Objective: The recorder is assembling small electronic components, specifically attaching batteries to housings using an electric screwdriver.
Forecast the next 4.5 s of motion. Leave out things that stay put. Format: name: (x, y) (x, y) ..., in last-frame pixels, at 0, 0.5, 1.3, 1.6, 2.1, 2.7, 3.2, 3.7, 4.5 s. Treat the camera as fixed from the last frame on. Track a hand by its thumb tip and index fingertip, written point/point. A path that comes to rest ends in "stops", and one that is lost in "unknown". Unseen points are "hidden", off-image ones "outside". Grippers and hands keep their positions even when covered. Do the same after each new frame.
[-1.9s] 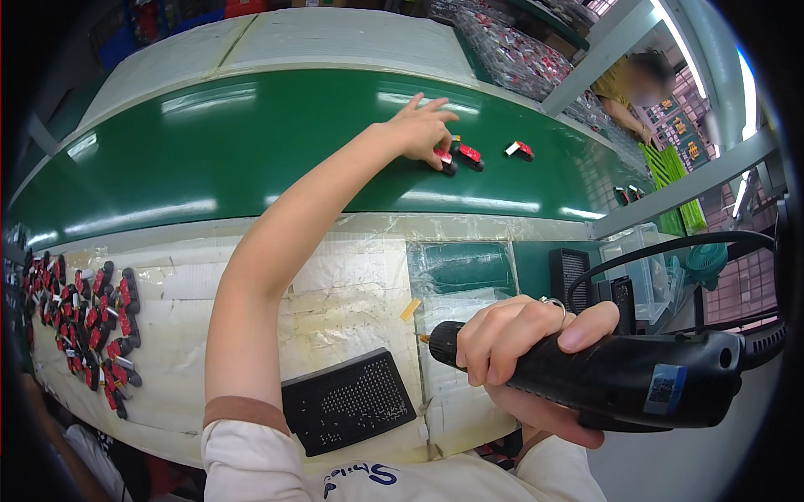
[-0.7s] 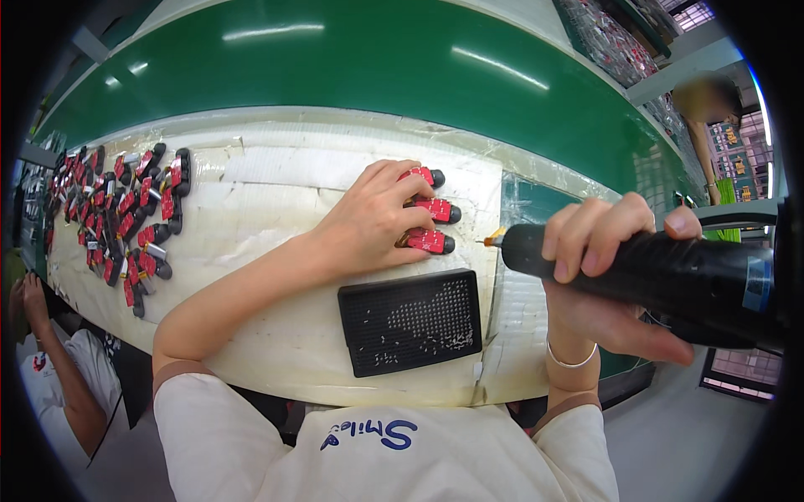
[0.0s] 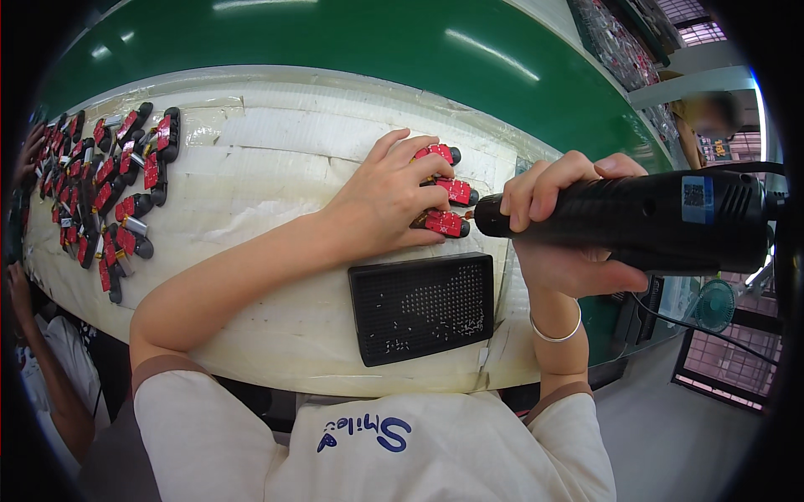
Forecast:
black electric screwdriver: (628, 220) (616, 217) (614, 296) (620, 295) (591, 258) (593, 317) (585, 318) (588, 290) (591, 307)
black housing with red circuit board and battery: (442, 222) (443, 223) (449, 230) (452, 231) (447, 231) (320, 183) stops
black housing with red circuit board and battery: (454, 191) (454, 191) (460, 192) (460, 192) (460, 192) (464, 193) (450, 240) stops
right hand: (647, 324)/(605, 157) (645, 327)/(609, 154) (631, 396)/(613, 248) (633, 431)/(658, 245) (623, 382)/(588, 193) (616, 427)/(609, 272) (598, 423)/(586, 274) (616, 430)/(624, 241) (617, 438)/(624, 263)

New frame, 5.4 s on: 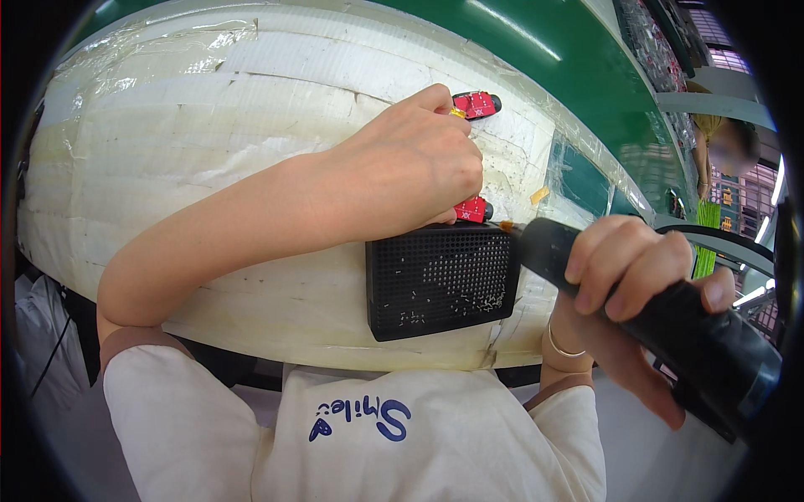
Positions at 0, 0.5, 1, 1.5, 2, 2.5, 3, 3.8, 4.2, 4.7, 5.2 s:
black electric screwdriver: (653, 307) (643, 253) (620, 320) (629, 344) (643, 258) (655, 312) (625, 325) (647, 244) (652, 266) (664, 282) (671, 286)
black housing with red circuit board and battery: (471, 210) (466, 209) (349, 129) stops
black housing with red circuit board and battery: (475, 105) (475, 105) (471, 107) (478, 193) (480, 193) (469, 204) (455, 205) (455, 201) (455, 195) (461, 187) (461, 187)
left hand: (438, 210)/(443, 194) (435, 208)/(446, 192) (441, 140)/(457, 117) (447, 206)/(468, 189) (442, 200)/(454, 191) (440, 201)/(455, 181) (436, 205)/(448, 186) (435, 209)/(446, 188) (443, 209)/(448, 186) (476, 215)/(468, 208) (478, 216)/(473, 208)
right hand: (642, 450)/(717, 289) (658, 378)/(679, 205) (620, 441)/(657, 287) (619, 462)/(680, 318) (651, 398)/(681, 218) (647, 442)/(701, 285) (622, 433)/(646, 288) (666, 380)/(679, 197) (656, 417)/(709, 228) (672, 434)/(732, 270) (675, 433)/(740, 269)

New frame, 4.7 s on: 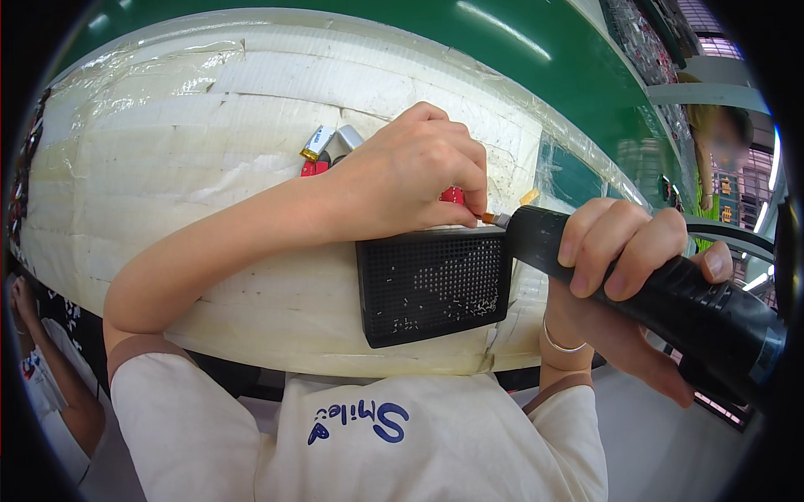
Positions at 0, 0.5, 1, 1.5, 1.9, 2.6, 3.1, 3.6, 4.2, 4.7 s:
black electric screwdriver: (653, 286) (661, 290) (656, 292) (654, 253) (642, 231) (658, 246) (680, 255) (689, 256) (671, 221) (672, 239)
left hand: (469, 223)/(461, 216) (471, 223)/(465, 216) (462, 222)/(456, 215) (433, 207)/(434, 191) (434, 208)/(434, 190) (459, 208)/(455, 194) (472, 202)/(464, 197) (462, 203)/(458, 192) (429, 204)/(425, 187) (435, 207)/(418, 189)
right hand: (666, 438)/(723, 273) (669, 437)/(731, 272) (658, 438)/(723, 265) (656, 401)/(698, 212) (655, 370)/(666, 173) (676, 409)/(735, 210) (680, 406)/(744, 225) (689, 389)/(735, 196) (663, 360)/(652, 132) (663, 378)/(647, 133)

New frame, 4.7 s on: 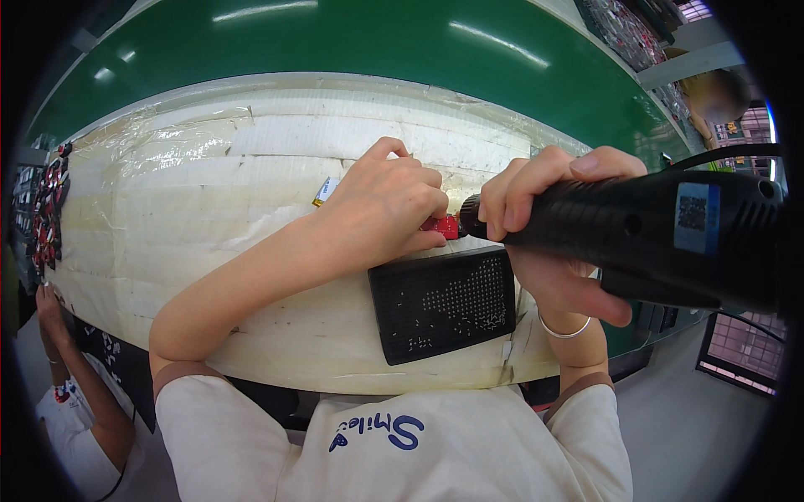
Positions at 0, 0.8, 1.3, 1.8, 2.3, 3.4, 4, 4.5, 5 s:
black electric screwdriver: (628, 226) (629, 217) (619, 233) (612, 272) (638, 205) (601, 77) (601, 125) (614, 130) (615, 138)
black housing with red circuit board and battery: (443, 227) (446, 226) (451, 225) (459, 225) (459, 224) (248, 104) (221, 97) (218, 100) (143, 182)
left hand: (439, 234)/(421, 220) (438, 236)/(429, 220) (438, 234)/(430, 217) (445, 239)/(431, 217) (442, 237)/(433, 217) (236, 111)/(269, 102) (214, 105)/(242, 87) (199, 116)/(226, 95) (346, 175)/(354, 128)
right hand: (647, 361)/(590, 133) (653, 354)/(594, 142) (630, 383)/(612, 184) (619, 387)/(625, 221) (676, 321)/(625, 134) (598, 111)/(560, 53) (521, 129)/(521, 106) (547, 120)/(546, 94) (542, 125)/(544, 98)

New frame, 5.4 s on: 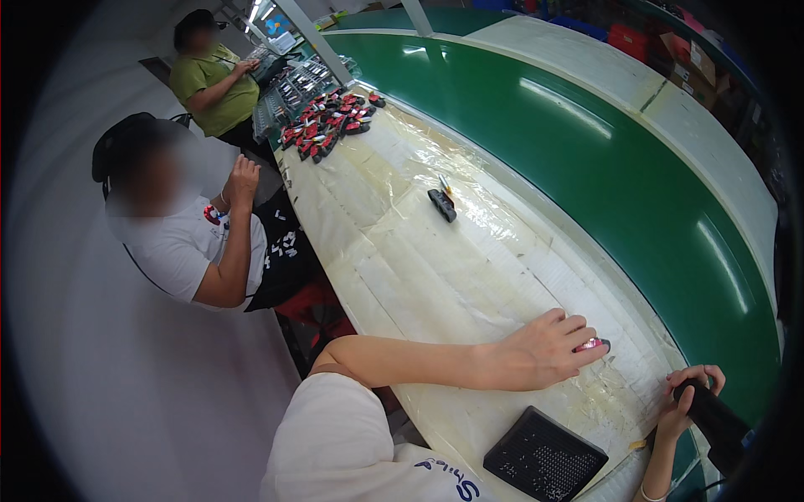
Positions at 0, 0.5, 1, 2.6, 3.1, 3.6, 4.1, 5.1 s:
black electric screwdriver: (714, 420) (712, 425) (717, 421) (697, 408) (688, 403) (691, 392) (700, 395) (723, 413)
black housing with red circuit board and battery: (590, 345) (577, 348) (539, 344) hidden hidden hidden hidden hidden
left hand: (572, 377)/(600, 347) (557, 369)/(580, 345) (526, 355)/(552, 335) (550, 286)/(557, 275) (664, 407)/(672, 392) (667, 403)/(671, 392) (668, 392)/(672, 386) (656, 387)/(673, 379)
right hand: (690, 387)/(707, 364) (684, 393)/(701, 370) (686, 390)/(702, 366) (694, 402)/(709, 380) (678, 401)/(692, 383) (695, 383)/(702, 373) (696, 378)/(703, 371) (683, 383)/(692, 372)

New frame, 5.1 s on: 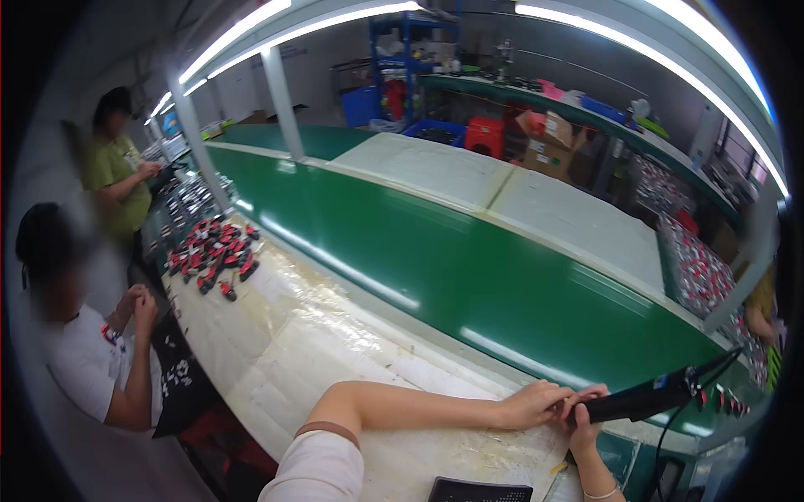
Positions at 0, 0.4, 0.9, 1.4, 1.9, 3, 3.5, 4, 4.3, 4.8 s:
black electric screwdriver: (634, 402) (640, 399) (646, 386) (644, 372) (647, 362) (621, 380) (624, 378) (618, 375) stops
left hand: (556, 418)/(569, 405) (561, 413)/(571, 403) (569, 399)/(579, 388) (568, 396)/(579, 380) (569, 391)/(585, 365) (564, 413)/(569, 398) (558, 413)/(556, 405) stops
right hand: (577, 405)/(584, 392) (591, 400)/(594, 389) (603, 381)/(602, 374) (602, 370)/(600, 368) (614, 360)/(603, 359) (632, 375)/(608, 375) (623, 378)/(600, 377) (614, 377)/(595, 377) stops

